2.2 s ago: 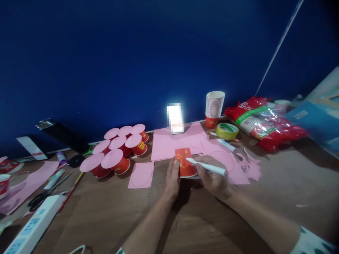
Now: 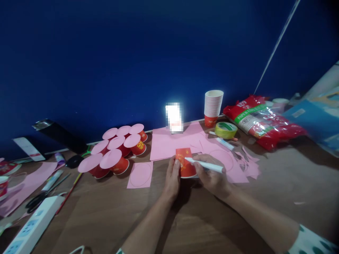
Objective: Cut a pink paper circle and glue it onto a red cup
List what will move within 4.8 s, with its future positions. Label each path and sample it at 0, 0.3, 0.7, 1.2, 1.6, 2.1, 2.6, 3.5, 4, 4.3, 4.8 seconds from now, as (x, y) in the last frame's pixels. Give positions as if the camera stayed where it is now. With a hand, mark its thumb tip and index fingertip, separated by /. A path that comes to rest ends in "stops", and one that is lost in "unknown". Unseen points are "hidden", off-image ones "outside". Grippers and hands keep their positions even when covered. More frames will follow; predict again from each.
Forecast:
red paper cup: (186, 162) (186, 162) (185, 162) (184, 161) (183, 162) (176, 160) (172, 160) (171, 156) (176, 157) (176, 158) (194, 151)
white marker pen: (206, 165) (205, 165) (205, 165) (206, 164) (210, 163) (202, 164) (198, 170) (197, 167) (199, 165) (198, 163) (211, 161)
left hand: (179, 158)/(183, 156) (177, 158)/(181, 156) (178, 158)/(181, 155) (175, 159)/(180, 155) (173, 158)/(181, 156) (167, 156)/(178, 152) (165, 155)/(179, 154) (162, 154)/(175, 151) (168, 155)/(175, 154) (173, 157)/(172, 153) (167, 159)/(175, 149)
right hand: (197, 162)/(193, 161) (197, 162)/(194, 161) (197, 162)/(193, 161) (198, 162)/(194, 161) (201, 160)/(198, 159) (194, 162)/(192, 157) (188, 172)/(186, 163) (189, 168)/(186, 161) (190, 166)/(188, 159) (192, 164)/(189, 159) (197, 158)/(199, 152)

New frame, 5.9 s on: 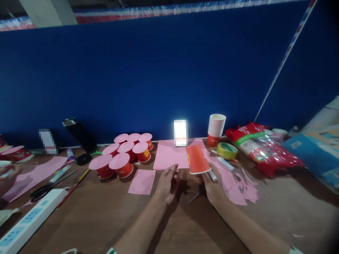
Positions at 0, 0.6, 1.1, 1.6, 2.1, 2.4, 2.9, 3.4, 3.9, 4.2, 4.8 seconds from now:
red paper cup: (198, 159) (187, 167) (181, 165) (180, 165) (181, 166) (181, 168) (181, 169) (178, 168) (176, 167) (178, 169) (181, 171)
white marker pen: (212, 175) (203, 178) (201, 172) (201, 173) (200, 174) (199, 174) (200, 174) (200, 173) (211, 173) (209, 179) (200, 187)
left hand: (174, 166)/(176, 166) (185, 177)/(186, 166) (179, 171)/(179, 162) (182, 172)/(176, 162) (184, 173)/(178, 161) (182, 170)/(180, 163) (181, 169)/(182, 165) (177, 167)/(178, 165) (170, 165)/(178, 166) (167, 163)/(179, 166) (169, 163)/(183, 168)
right hand: (199, 167)/(201, 164) (192, 176)/(194, 172) (192, 175)/(194, 165) (192, 175)/(194, 166) (191, 176)/(193, 167) (191, 176)/(192, 167) (191, 176)/(192, 168) (192, 174)/(193, 166) (202, 171)/(199, 169) (200, 176)/(197, 171) (193, 184)/(188, 180)

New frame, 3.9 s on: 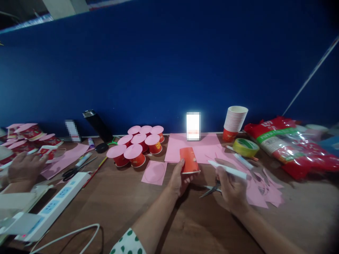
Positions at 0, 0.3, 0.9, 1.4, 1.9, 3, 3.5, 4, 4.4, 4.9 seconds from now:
red paper cup: (189, 161) (190, 163) (194, 165) (195, 166) (195, 166) (198, 169) (198, 169) (197, 169) (199, 170) hidden
white marker pen: (229, 170) (226, 176) (216, 183) (215, 182) (215, 181) (224, 176) (226, 174) stops
left hand: (183, 158)/(191, 160) (180, 156)/(192, 160) (182, 157)/(197, 163) (183, 156)/(198, 163) (186, 158)/(199, 167) (190, 159)/(203, 166) unknown
right hand: (219, 167)/(215, 165) (216, 172)/(213, 167) (208, 180)/(202, 175) (207, 180)/(202, 176) (208, 179)/(204, 175) (215, 172)/(210, 170) (217, 170)/(212, 167) stops

